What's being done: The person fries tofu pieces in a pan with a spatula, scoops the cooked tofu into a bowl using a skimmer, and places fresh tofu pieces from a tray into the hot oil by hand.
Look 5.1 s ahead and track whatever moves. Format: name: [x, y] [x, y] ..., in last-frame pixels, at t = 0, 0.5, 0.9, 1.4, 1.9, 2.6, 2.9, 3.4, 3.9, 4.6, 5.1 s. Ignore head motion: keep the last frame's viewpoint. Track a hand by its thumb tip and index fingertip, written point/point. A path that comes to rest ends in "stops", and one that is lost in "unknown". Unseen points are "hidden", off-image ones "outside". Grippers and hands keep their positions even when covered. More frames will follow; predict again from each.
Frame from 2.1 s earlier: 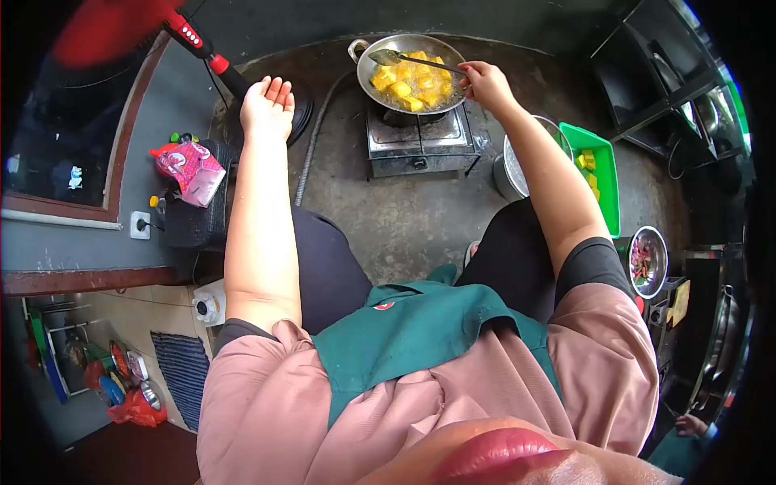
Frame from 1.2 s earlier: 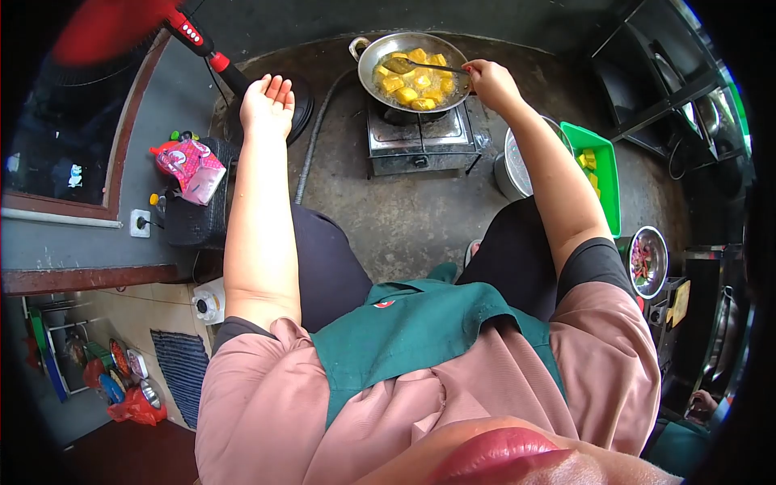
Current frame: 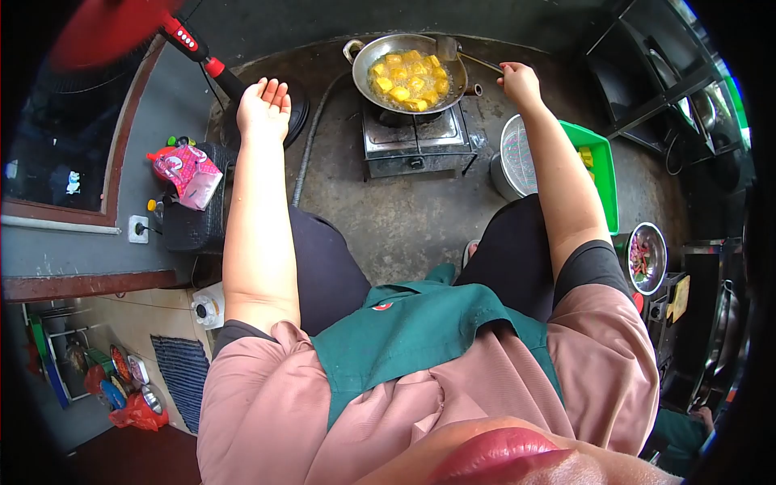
metal slotted spatula: [470, 58] [468, 79] [459, 89] [461, 90] [469, 67] [453, 81] [469, 74] [480, 80] [465, 85] [448, 72] [448, 74]
right hand: [505, 66]/[499, 66] [490, 76]/[491, 81] [485, 87]/[486, 99] [487, 92]/[486, 97] [502, 73]/[505, 77] [493, 90]/[484, 82] [506, 82]/[499, 79] [514, 90]/[507, 83] [504, 90]/[498, 82] [479, 86]/[473, 77] [484, 88]/[474, 78]

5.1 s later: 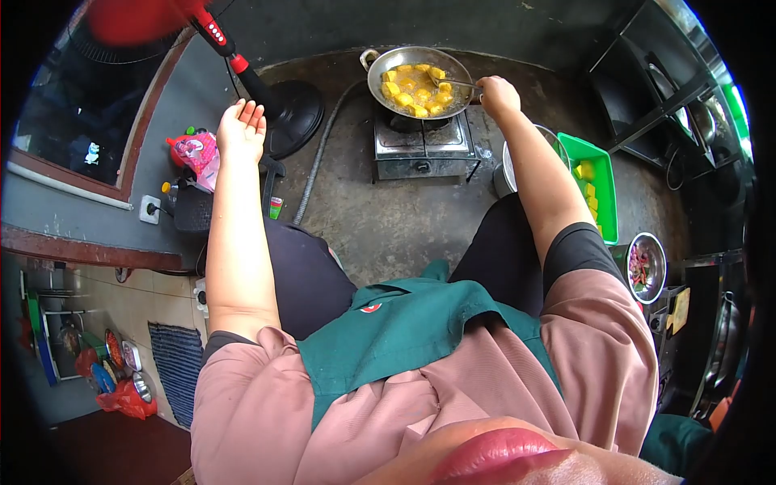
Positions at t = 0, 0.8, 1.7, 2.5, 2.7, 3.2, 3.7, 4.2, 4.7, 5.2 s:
metal slotted spatula: [455, 81] [460, 76] [483, 74] [474, 69] [474, 73] [463, 68] [479, 101] [460, 112] [450, 110] [450, 104]
left hand: [241, 101]/[245, 100] [247, 96]/[250, 94] [247, 94]/[251, 92] [249, 92]/[253, 91] stops
right hand: [487, 94]/[478, 85] [486, 88]/[479, 83] [512, 80]/[508, 75] [501, 78]/[495, 73] [503, 82]/[497, 77] [494, 78]/[489, 72] [517, 98]/[511, 96] [496, 125]/[484, 118] [478, 129]/[467, 118] [486, 117]/[474, 111]

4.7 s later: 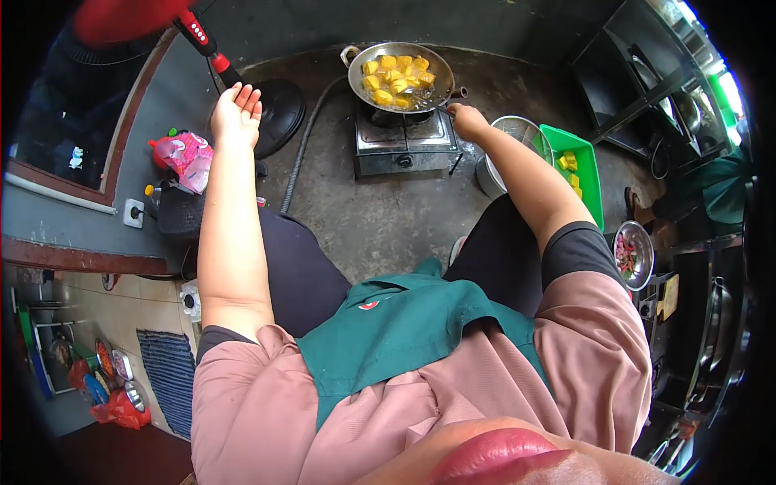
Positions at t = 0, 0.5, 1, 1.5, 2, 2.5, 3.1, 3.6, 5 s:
metal slotted spatula: [432, 103] [431, 97] [455, 87] [443, 92] [429, 84] [436, 81] [431, 76] [450, 82] [434, 79]
right hand: [460, 121]/[448, 111] [468, 109]/[456, 103] [496, 96]/[484, 87] [486, 96]/[475, 90] [476, 91]/[467, 84] [480, 91]/[473, 83] [469, 88]/[461, 81] [487, 90]/[480, 84] [473, 90]/[464, 86]

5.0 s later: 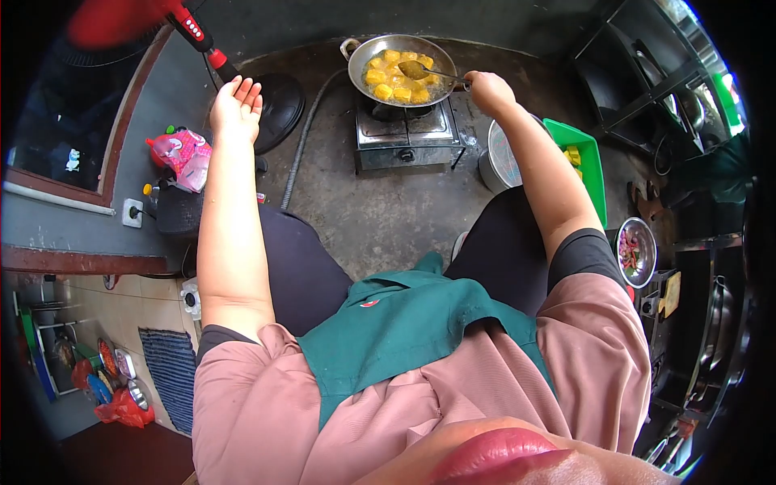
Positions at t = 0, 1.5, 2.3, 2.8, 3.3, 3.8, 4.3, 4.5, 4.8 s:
metal slotted spatula: [436, 73] [446, 59] [421, 76] [422, 65] [412, 54] [417, 49] [411, 53] [420, 48] [449, 51]
left hand: [236, 79]/[240, 77] [289, 95]/[286, 90] [321, 123]/[314, 112] [320, 121]/[313, 111] unknown
right hand: [476, 84]/[468, 80] [481, 74]/[475, 69] [448, 84]/[448, 83] [449, 78]/[445, 74] [446, 69]/[439, 65] [449, 67]/[444, 64] [438, 70]/[433, 67] [449, 66]/[442, 58] [475, 70]/[467, 64]

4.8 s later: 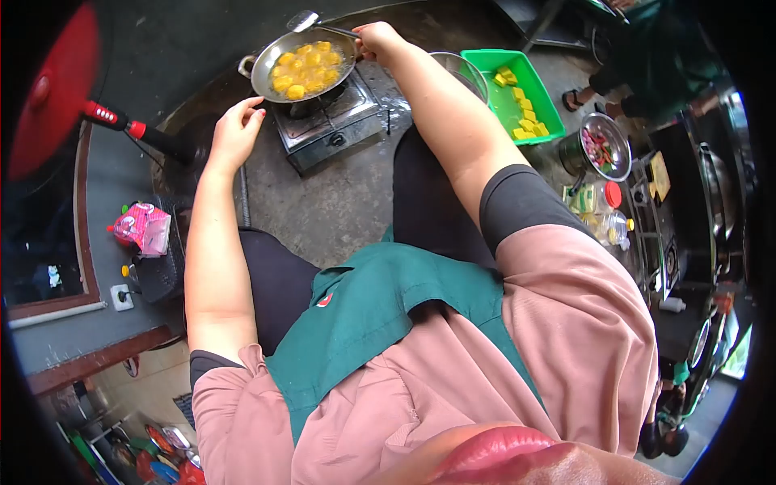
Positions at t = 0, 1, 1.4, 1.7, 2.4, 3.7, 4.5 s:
metal slotted spatula: [327, 29] [364, 38] [358, 38] [358, 39] [349, 44] [338, 29] [362, 20]
left hand: [264, 113]/[262, 100] [490, 227]/[525, 206] [477, 200]/[501, 170] [443, 152]/[446, 127] [251, 93]/[254, 98] [240, 234]/[240, 232] [351, 239]/[344, 204]
right hand: [359, 34]/[349, 33] [398, 49]/[387, 48] [396, 49]/[386, 48] [397, 50]/[385, 49] [395, 49]/[382, 48] [388, 38]/[374, 38] [387, 36]/[383, 33]

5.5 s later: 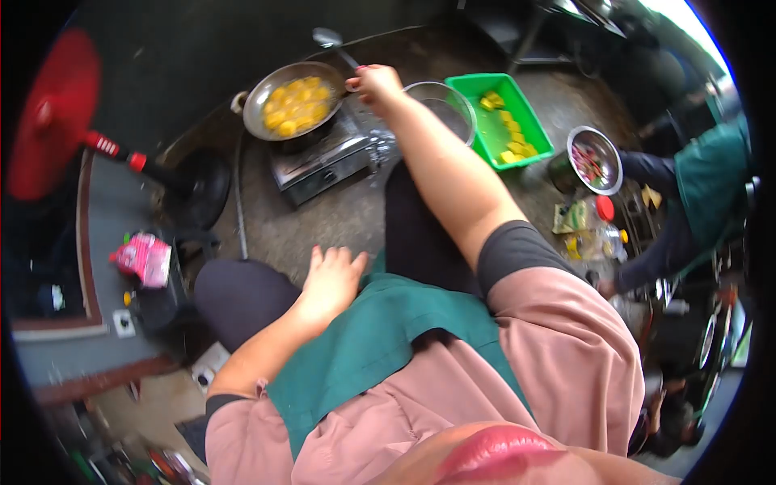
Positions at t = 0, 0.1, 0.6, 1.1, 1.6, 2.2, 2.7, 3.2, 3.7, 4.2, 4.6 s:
metal slotted spatula: [344, 55] [337, 56] [334, 71] [325, 80] [316, 76] [327, 85] [316, 80] [312, 106] [313, 104] [318, 110] [309, 106]
right hand: [358, 67]/[361, 67] [355, 65]/[351, 71] [355, 75]/[355, 71] [346, 84]/[343, 80] [346, 75]/[343, 70] [352, 80]/[350, 82] [345, 75]/[339, 72] [346, 86]/[337, 87] [341, 90]/[333, 92] [348, 96]/[346, 98] [340, 91]/[343, 91]

